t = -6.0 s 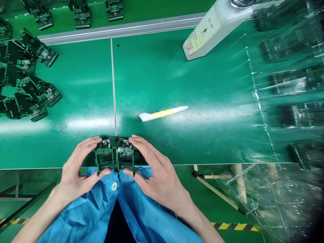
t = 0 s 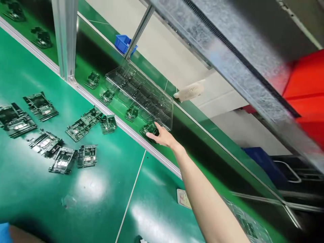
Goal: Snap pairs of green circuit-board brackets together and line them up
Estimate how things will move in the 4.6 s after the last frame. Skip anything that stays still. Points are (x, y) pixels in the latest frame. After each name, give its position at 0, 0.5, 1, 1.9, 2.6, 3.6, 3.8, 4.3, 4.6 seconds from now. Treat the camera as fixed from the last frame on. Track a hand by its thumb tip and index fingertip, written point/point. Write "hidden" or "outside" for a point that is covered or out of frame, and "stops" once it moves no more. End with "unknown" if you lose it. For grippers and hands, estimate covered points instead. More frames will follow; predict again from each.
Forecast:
green circuit-board bracket: (148, 130) (141, 173) outside outside outside outside outside outside outside
green circuit-board bracket: hidden (160, 187) outside outside outside outside outside outside outside
right hand: (147, 133)/(154, 123) (139, 182)/(149, 164) outside outside outside outside outside outside outside

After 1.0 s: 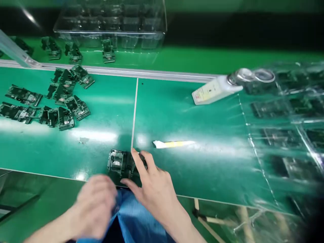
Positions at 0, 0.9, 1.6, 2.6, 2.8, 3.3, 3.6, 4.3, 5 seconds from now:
green circuit-board bracket: (117, 163) (121, 165) (140, 176) (120, 164) (122, 166) (120, 175) (122, 180) (126, 180) (131, 196)
green circuit-board bracket: (137, 163) (147, 175) (159, 206) (152, 172) (140, 170) (140, 188) (142, 193) (150, 192) (150, 189)
left hand: (111, 196)/(115, 188) (124, 162)/(124, 159) (148, 204)/(162, 182) (108, 174)/(107, 144) (116, 173)/(117, 149) (117, 189)/(120, 155) (118, 193)/(121, 159) (118, 190)/(121, 159) (124, 201)/(132, 175)
right hand: (121, 173)/(130, 148) (138, 180)/(149, 160) (148, 209)/(168, 187) (149, 182)/(153, 160) (136, 180)/(137, 157) (137, 195)/(142, 167) (139, 202)/(143, 173) (142, 202)/(151, 173) (146, 203)/(152, 165)

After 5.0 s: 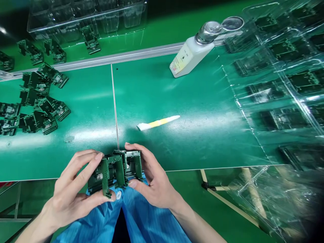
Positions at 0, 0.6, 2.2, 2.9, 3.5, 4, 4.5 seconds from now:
green circuit-board bracket: (105, 174) (108, 167) hidden (103, 149) (105, 159) (103, 166) (114, 177)
green circuit-board bracket: (130, 166) (131, 167) (152, 154) (146, 148) (144, 152) (144, 149) (133, 160)
right hand: (128, 179)/(131, 144) (129, 179)/(136, 145) (161, 176)/(160, 181) (165, 139)/(151, 137) (147, 158)/(146, 141) (148, 156)/(148, 135) (134, 209)/(127, 154)

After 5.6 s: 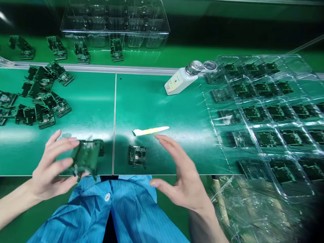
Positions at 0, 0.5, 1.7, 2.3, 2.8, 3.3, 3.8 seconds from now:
green circuit-board bracket: (88, 157) (105, 149) (109, 150) (117, 153) (113, 153) (113, 153) (113, 151)
green circuit-board bracket: (137, 156) (143, 158) (157, 153) (138, 151) (149, 165) (144, 177) (130, 210)
left hand: (83, 164)/(75, 153) (100, 158)/(89, 139) (107, 158)/(96, 141) (116, 160)/(114, 143) (109, 160)/(107, 143) (110, 161)/(107, 144) (111, 160)/(107, 141)
right hand: (143, 175)/(151, 138) (141, 155)/(144, 143) (152, 144)/(149, 141) (139, 169)/(140, 137) (142, 179)/(144, 182) (137, 187)/(135, 182) (138, 188)/(133, 174)

